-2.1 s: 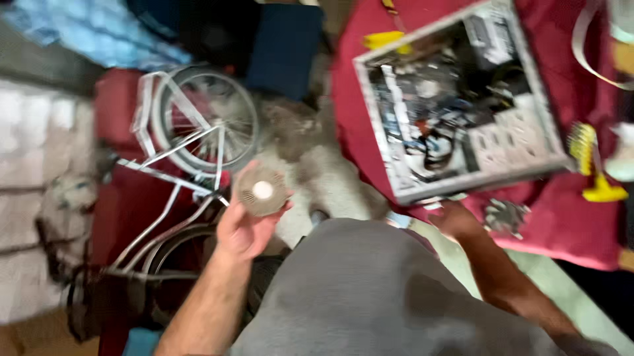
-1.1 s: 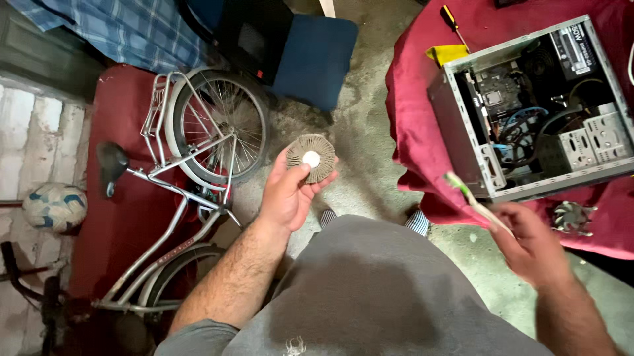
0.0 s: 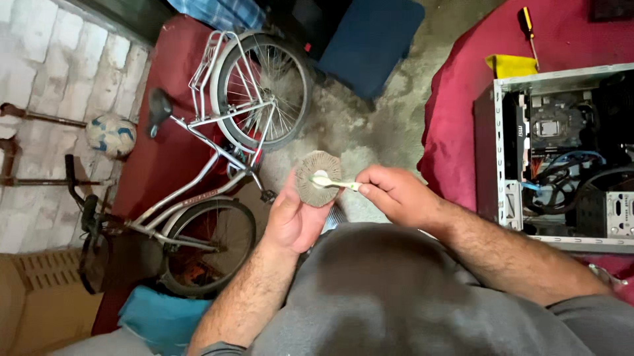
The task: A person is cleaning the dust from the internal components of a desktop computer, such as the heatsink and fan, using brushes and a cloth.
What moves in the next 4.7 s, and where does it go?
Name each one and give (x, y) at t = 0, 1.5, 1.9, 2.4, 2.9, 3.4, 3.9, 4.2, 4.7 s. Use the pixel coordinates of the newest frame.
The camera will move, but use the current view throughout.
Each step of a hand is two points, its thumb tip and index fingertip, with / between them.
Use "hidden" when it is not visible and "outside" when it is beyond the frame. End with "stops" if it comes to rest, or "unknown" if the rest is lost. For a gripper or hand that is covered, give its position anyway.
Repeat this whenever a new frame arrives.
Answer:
round finned heatsink: (319, 178) (274, 191) (284, 202) (287, 195) (276, 198) (265, 203) (269, 205) (269, 201) (278, 200)
green and white toothbrush: (347, 185) (316, 158) (322, 175) (326, 187) (303, 204) (303, 185) (313, 171) (319, 171) (326, 158)
left hand: (292, 186)/(313, 161) (247, 179)/(275, 177) (259, 185)/(286, 182) (290, 208)/(286, 181) (271, 203)/(263, 190) (266, 207)/(259, 192) (266, 211)/(262, 196) (269, 208)/(259, 193) (272, 202)/(263, 185)
right hand: (362, 186)/(358, 189) (328, 155)/(330, 153) (332, 176)/(332, 179) (335, 190)/(336, 197) (314, 202)/(320, 199) (313, 181)/(318, 181) (321, 173)/(329, 177) (328, 177)/(333, 181) (331, 183)/(339, 179)

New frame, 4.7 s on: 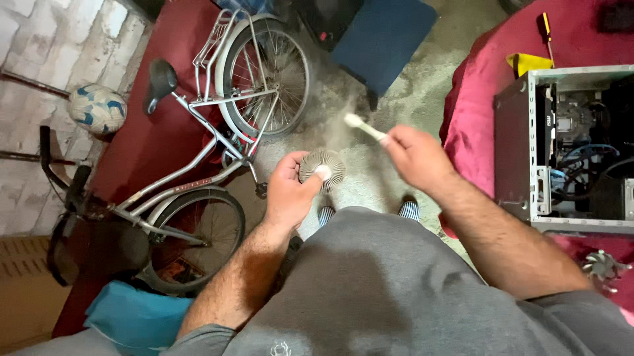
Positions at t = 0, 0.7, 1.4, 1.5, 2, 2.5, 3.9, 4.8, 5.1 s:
round finned heatsink: (323, 171) (327, 170) (326, 173) (325, 173) (324, 178) (326, 175) (388, 148) (473, 153) (463, 169)
green and white toothbrush: (373, 132) (359, 176) (374, 149) (356, 174) (353, 181) (363, 166) (474, 168) (541, 152) (507, 150)
left hand: (317, 173)/(307, 155) (320, 173)/(315, 147) (326, 176)/(314, 155) (321, 180)/(313, 155) (324, 182)/(316, 158) (324, 181)/(317, 157) (380, 161)/(371, 129) (459, 160)/(461, 132) (446, 171)/(458, 143)
right hand: (378, 157)/(383, 155) (376, 172)/(377, 178) (385, 154)/(387, 161) (373, 177)/(374, 184) (370, 179)/(374, 179) (380, 162)/(385, 165) (477, 180)/(470, 197) (491, 200)/(529, 132) (459, 215)/(487, 136)

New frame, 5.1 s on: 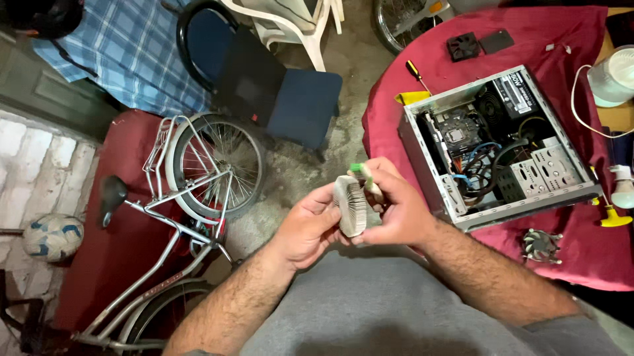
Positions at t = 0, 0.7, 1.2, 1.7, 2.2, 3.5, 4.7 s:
round finned heatsink: (351, 206) (376, 200) (340, 217) (307, 224) (272, 227) (330, 209) (534, 189)
green and white toothbrush: (369, 183) (398, 178) (348, 206) (315, 220) (403, 173) (555, 289) (612, 245)
left hand: (342, 210)/(348, 185) (183, 239)/(255, 204) (301, 260)/(292, 184) (312, 265)/(297, 189) (237, 270)/(293, 185) (313, 208)/(341, 201) (542, 184)/(516, 171)
right hand: (352, 245)/(352, 177) (365, 239)/(380, 167) (336, 250)/(338, 179) (313, 270)/(305, 186) (415, 184)/(393, 203) (541, 305)/(547, 306) outside

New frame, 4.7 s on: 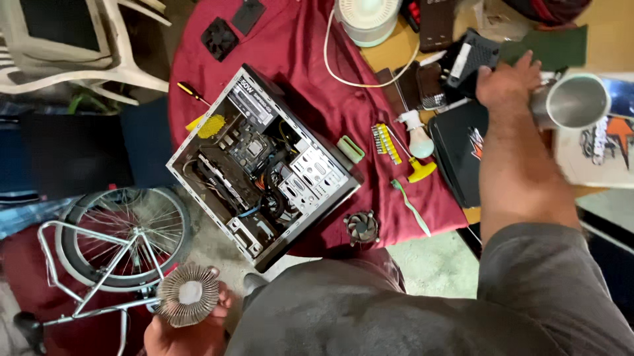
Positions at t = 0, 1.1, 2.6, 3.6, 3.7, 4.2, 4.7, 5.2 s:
round finned heatsink: (188, 294) outside outside outside outside outside outside outside
dark green scouring pad: (547, 47) (286, 348) (114, 337) outside outside outside outside outside
left hand: (158, 315)/(184, 269) outside outside/(95, 339) outside outside outside outside/(38, 347) outside/(44, 337)
right hand: (483, 66)/(504, 69) (283, 334)/(267, 347) outside/(107, 342) outside outside outside outside outside

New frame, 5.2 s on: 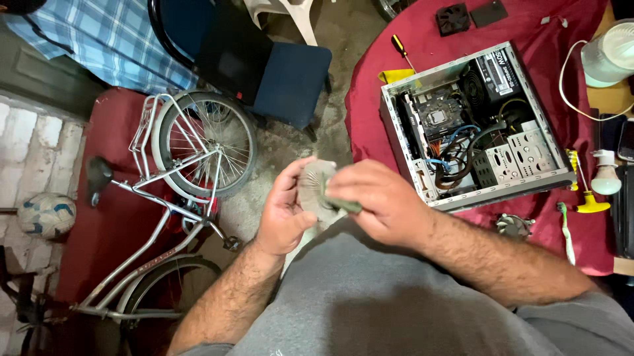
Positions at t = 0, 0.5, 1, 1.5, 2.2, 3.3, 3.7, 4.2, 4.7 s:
round finned heatsink: (318, 191) (317, 197) (319, 207) (311, 205) (303, 201) (309, 211) (311, 216) (280, 234) (275, 234)
dark green scouring pad: (343, 202) (347, 227) (356, 220) (360, 214) (355, 225) (360, 216) (355, 219) (410, 235) (471, 271)
left hand: (314, 218)/(309, 157) (309, 221)/(305, 161) (309, 232)/(308, 171) (298, 237)/(302, 166) (291, 236)/(296, 166) (295, 244)/(300, 172) (298, 253)/(302, 180) (247, 262)/(284, 191) (250, 248)/(289, 206)
right hand: (353, 197)/(326, 194) (358, 224)/(332, 221) (371, 225)/(336, 226) (362, 222)/(340, 210) (360, 237)/(331, 225) (341, 235)/(325, 226) (342, 245)/(322, 224) (397, 250)/(381, 238) (488, 265)/(490, 258)

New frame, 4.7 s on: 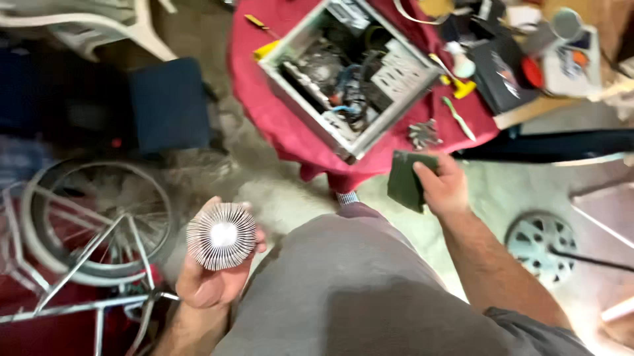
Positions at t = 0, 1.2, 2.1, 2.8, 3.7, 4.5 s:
round finned heatsink: (222, 235) (369, 101) (252, 160) (34, 173) (256, 140) (181, 164)
dark green scouring pad: (409, 180) (463, 33) stops
yellow cloth: (266, 49) (266, 49) (266, 49) (241, 57) (290, 105) (265, 122)
left hand: (201, 263)/(221, 202) (364, 101)/(351, 85) (233, 170)/(237, 143) outside/(40, 152) (249, 158)/(259, 118) (144, 170)/(188, 128)
right hand: (417, 166)/(416, 160) (461, 63)/(459, 59) (275, 80)/(262, 65) (239, 63)/(249, 51) (290, 101)/(295, 48) (272, 101)/(266, 110)

